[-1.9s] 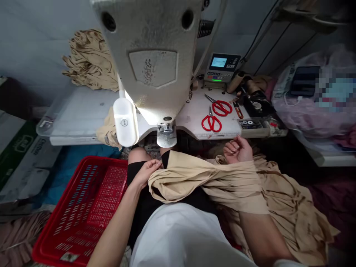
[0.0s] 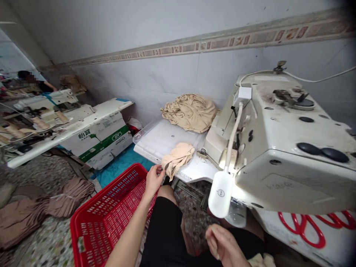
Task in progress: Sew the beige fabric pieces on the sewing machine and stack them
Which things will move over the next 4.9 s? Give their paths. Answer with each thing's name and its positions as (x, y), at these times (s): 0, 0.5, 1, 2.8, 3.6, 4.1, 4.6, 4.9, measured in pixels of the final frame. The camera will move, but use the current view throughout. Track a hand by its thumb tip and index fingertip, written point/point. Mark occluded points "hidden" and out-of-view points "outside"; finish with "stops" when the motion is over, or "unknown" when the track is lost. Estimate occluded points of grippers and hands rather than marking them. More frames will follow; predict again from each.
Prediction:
beige fabric piece: (177, 158) (172, 188) (202, 234) (225, 236) (231, 222) (212, 215) (224, 266) outside
bunch of looped beige fabric pieces: (260, 261) outside outside outside outside outside outside outside
left hand: (166, 170)/(164, 167) (187, 200)/(185, 204) (187, 200)/(184, 191) (221, 206)/(217, 209) unknown
right hand: (215, 232)/(210, 236) (198, 216)/(194, 199) (228, 231)/(220, 222) (249, 221)/(247, 230) (256, 215)/(254, 224) (231, 238)/(229, 246) (220, 265)/outside outside

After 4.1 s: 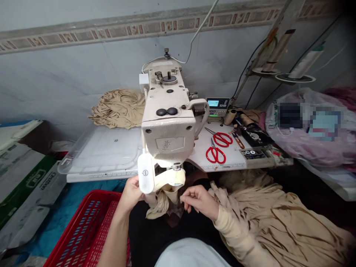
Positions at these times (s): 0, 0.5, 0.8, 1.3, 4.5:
beige fabric piece: (166, 191) (178, 222) (182, 231) (177, 208) (167, 223)
bunch of looped beige fabric pieces: (239, 226) (234, 226) (229, 217) (245, 237) hidden
left hand: (153, 181)/(152, 182) (175, 212)/(174, 210) (186, 229)/(183, 223) (172, 201)/(175, 193) (173, 217)/(171, 217)
right hand: (180, 197)/(183, 203) (176, 223)/(192, 231) (184, 235)/(194, 230) (183, 196)/(185, 203) (175, 219)/(181, 224)

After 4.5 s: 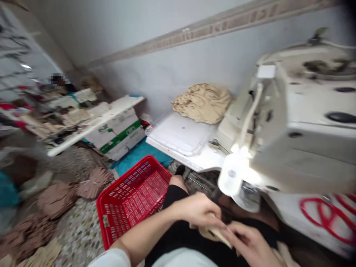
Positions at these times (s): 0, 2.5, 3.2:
beige fabric piece: (214, 231) (236, 207) (235, 224)
right hand: (226, 236)/(229, 247) (271, 212)/(263, 214) (242, 237)/(233, 231)

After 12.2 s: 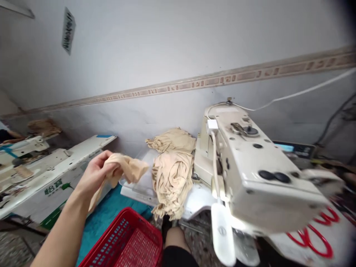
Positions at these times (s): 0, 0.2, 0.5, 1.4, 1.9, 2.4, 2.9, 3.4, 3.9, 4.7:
beige fabric piece: (120, 172) (141, 246) outside outside outside outside outside (235, 261) outside outside
left hand: (119, 165)/(117, 164) (151, 246)/(150, 241) outside outside outside (234, 243)/(227, 246) (237, 228)/(226, 235) (218, 244)/(209, 247) outside outside

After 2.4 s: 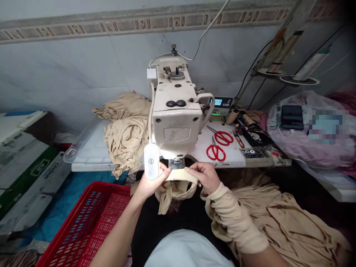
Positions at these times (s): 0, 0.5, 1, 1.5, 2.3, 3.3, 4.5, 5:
beige fabric piece: (177, 185) (181, 179) (172, 179) (175, 193) (185, 197) (179, 195) (181, 191) (181, 181)
bunch of looped beige fabric pieces: (235, 219) (234, 212) (233, 214) (237, 217) (244, 223) (238, 233) (240, 228) (236, 216)
left hand: (170, 169)/(166, 173) (172, 160)/(165, 167) (161, 174)/(157, 179) (167, 193)/(166, 196) (174, 208)/(171, 203) (169, 188)/(174, 185) (170, 177)/(169, 184) (171, 164)/(165, 167)
right hand: (185, 168)/(188, 174) (189, 161)/(191, 166) (193, 173)/(191, 176) unknown

